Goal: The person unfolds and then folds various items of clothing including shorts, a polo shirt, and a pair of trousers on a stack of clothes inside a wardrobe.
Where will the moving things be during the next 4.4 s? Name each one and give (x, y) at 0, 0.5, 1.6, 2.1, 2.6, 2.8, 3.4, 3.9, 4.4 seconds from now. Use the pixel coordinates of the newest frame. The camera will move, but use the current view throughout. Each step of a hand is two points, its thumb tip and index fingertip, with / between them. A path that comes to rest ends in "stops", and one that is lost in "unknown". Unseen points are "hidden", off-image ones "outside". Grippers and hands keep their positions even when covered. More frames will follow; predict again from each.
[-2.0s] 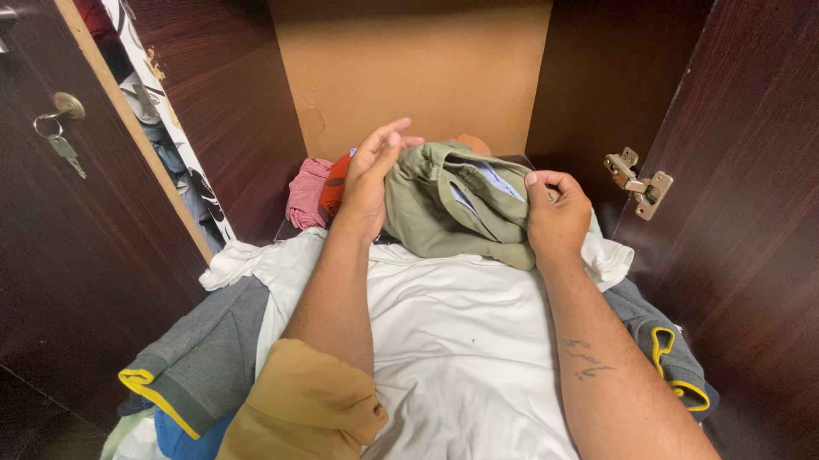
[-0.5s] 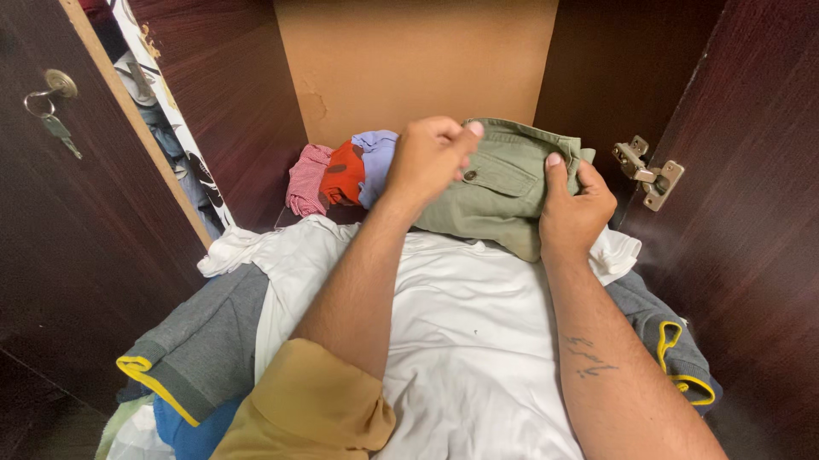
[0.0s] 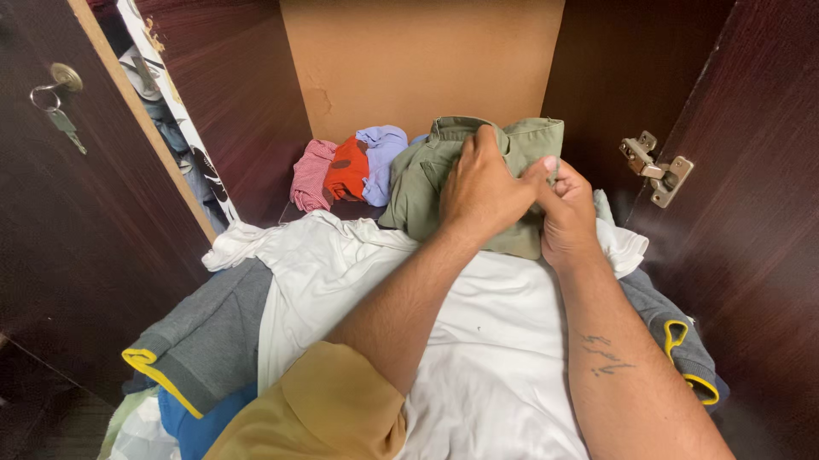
olive green cargo shorts: (473, 185) (470, 188) (393, 114) outside (343, 168) (428, 355) (435, 338) stops
left hand: (548, 166)/(493, 144) (531, 163)/(499, 151) outside unknown
right hand: (527, 167)/(527, 176) (543, 168)/(526, 168) outside outside unknown

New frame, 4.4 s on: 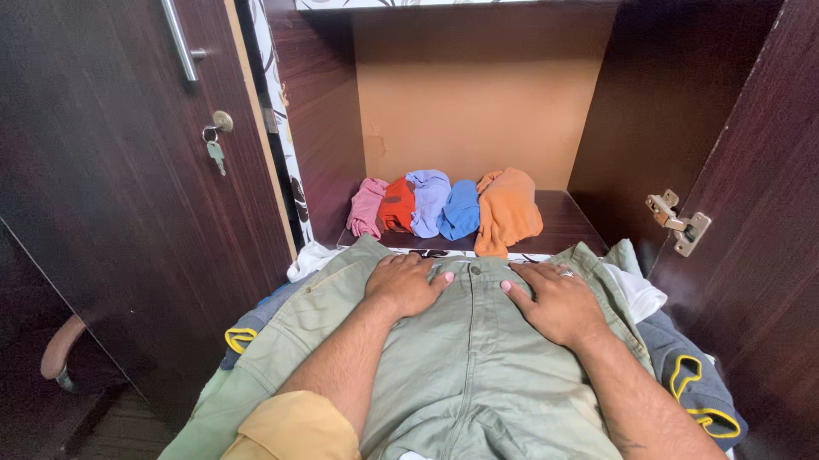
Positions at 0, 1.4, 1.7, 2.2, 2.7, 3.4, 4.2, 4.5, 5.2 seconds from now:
orange polo shirt: (508, 208) (508, 208) (508, 208) (508, 208) (499, 206) (508, 179) (481, 241) (486, 249) (493, 257)
left hand: (449, 276)/(429, 261) (447, 278)/(430, 260) (447, 279)/(430, 261) (441, 276)/(424, 256) (488, 189)/(491, 165) (497, 159)/(495, 133) (452, 229)/(452, 224) (459, 255)/(454, 230) (474, 262)/(472, 227)
right hand: (507, 287)/(517, 263) (503, 288)/(514, 265) (504, 287)/(515, 263) (489, 282)/(499, 253) (503, 187)/(508, 187) (575, 177)/(538, 188) (522, 220)/(507, 215) (526, 219)/(514, 226) (526, 254)/(511, 243)

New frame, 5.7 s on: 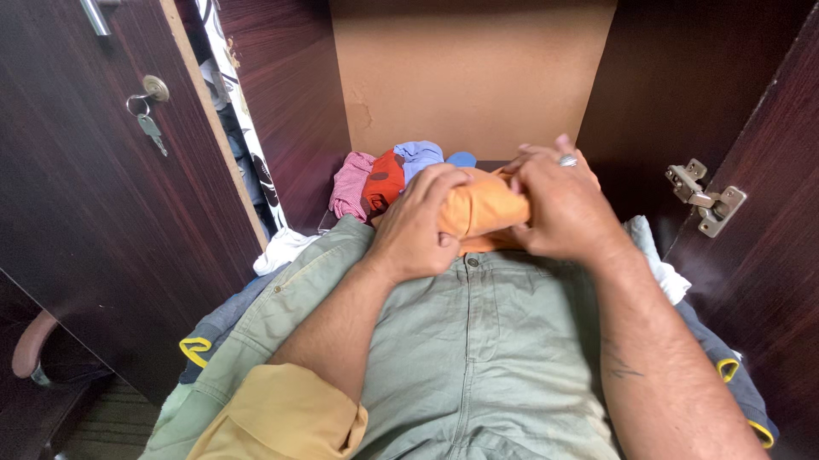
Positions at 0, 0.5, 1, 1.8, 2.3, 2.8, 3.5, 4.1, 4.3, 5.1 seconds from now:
orange polo shirt: (486, 208) (481, 240) (483, 242) (483, 239) (460, 232) (465, 223) (484, 228) (482, 227) (474, 221) (475, 226)
left hand: (444, 231)/(463, 180) (450, 225)/(440, 222) (458, 235)/(467, 194) (439, 231)/(449, 196) (436, 201)/(427, 174) (433, 212)/(426, 162) (456, 246)/(455, 180) (447, 223)/(441, 164) (440, 194)/(446, 168) (428, 216)/(439, 193)
right hand: (511, 219)/(518, 191) (522, 199)/(518, 203) (514, 242)/(499, 219) (506, 243)/(501, 207) (486, 261)/(487, 221) (488, 236)/(485, 201) (516, 221)/(508, 182) (524, 201)/(519, 188) (523, 193)/(513, 179) (520, 204)/(493, 198)

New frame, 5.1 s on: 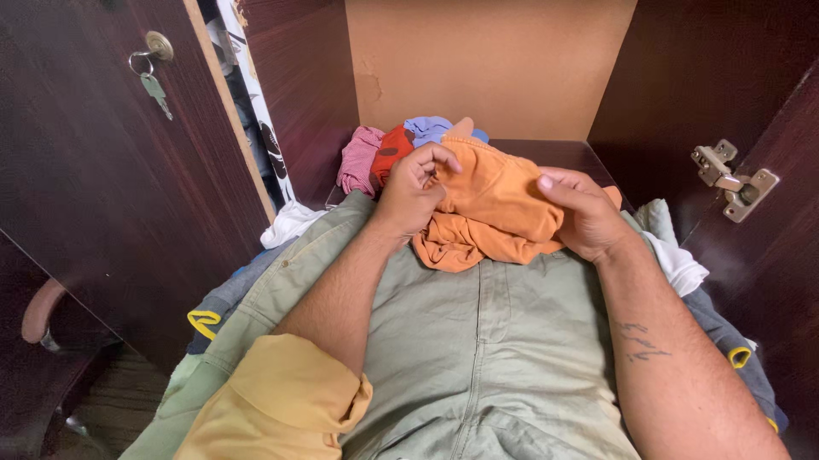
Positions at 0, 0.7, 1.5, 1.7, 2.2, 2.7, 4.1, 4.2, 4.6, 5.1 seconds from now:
orange polo shirt: (491, 204) (493, 213) (478, 221) (477, 219) (474, 220) (492, 219) (496, 203) (497, 198) (490, 207) (487, 204)
left hand: (443, 192)/(455, 169) (475, 192)/(462, 160) (449, 177)/(431, 169) (449, 178)/(434, 165) (439, 168)/(433, 166) (467, 172)/(446, 148) (470, 190)/(477, 166) (453, 177)/(463, 161) (404, 159)/(407, 157) (421, 155)/(431, 151)
right hand: (542, 182)/(512, 175) (538, 179)/(545, 164) (537, 193)/(520, 149) (527, 201)/(509, 164) (513, 219)/(492, 196) (519, 195)/(508, 190) (536, 159)/(530, 140) (559, 151)/(554, 137) (569, 153)/(567, 164) (572, 149)/(562, 157)

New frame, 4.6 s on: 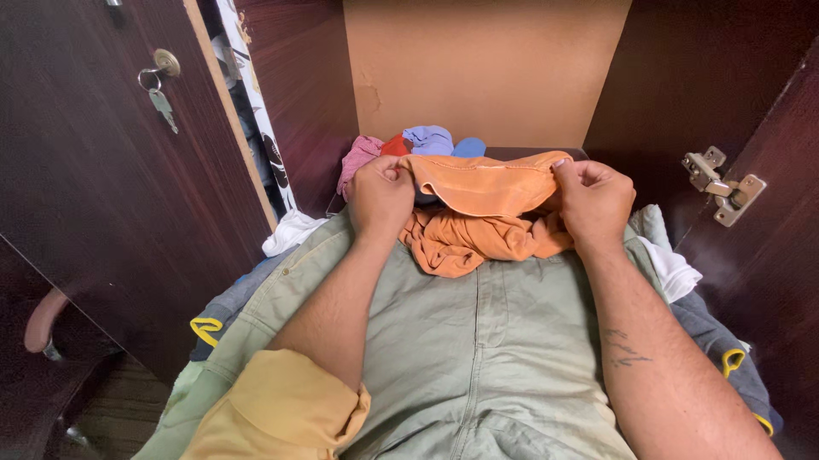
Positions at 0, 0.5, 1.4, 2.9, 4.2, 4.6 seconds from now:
orange polo shirt: (486, 213) (484, 210) (488, 203) (492, 162) (557, 214) (456, 355)
left hand: (402, 167)/(406, 165) (418, 164)/(429, 159) (415, 163)/(416, 133) (365, 40)/(350, 60) outside (354, 216)/(343, 184)
right hand: (562, 160)/(560, 170) (565, 156)/(556, 164) (586, 149)/(588, 138) outside/(700, 6) unknown

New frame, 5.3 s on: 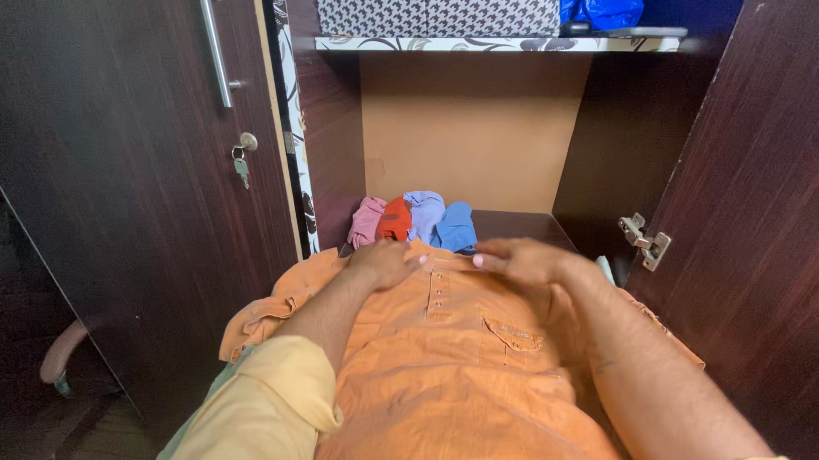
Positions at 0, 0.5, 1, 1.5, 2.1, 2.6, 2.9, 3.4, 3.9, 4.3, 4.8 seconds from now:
rolled bright blue garment: (454, 227) (454, 227) (454, 227) (454, 227) (454, 227) (454, 227) (454, 227) (454, 227) (454, 227) (458, 203) (476, 202)
left hand: (421, 257)/(405, 247) (409, 272)/(394, 277) (413, 272)/(406, 271) (416, 273)/(418, 271) (417, 275)/(410, 268) (415, 275)/(412, 268) (417, 275)/(409, 268) (416, 273)/(410, 253) (446, 237)/(446, 228) (457, 241)/(460, 217) (447, 243)/(443, 191)
right hand: (479, 261)/(481, 244) (483, 282)/(488, 276) (481, 280)/(485, 267) (483, 280)/(486, 271) (483, 281)/(488, 272) (483, 280)/(488, 271) (483, 280)/(488, 271) (483, 279)/(486, 271) (477, 246)/(478, 239) (460, 234)/(472, 214) (522, 213)/(507, 200)

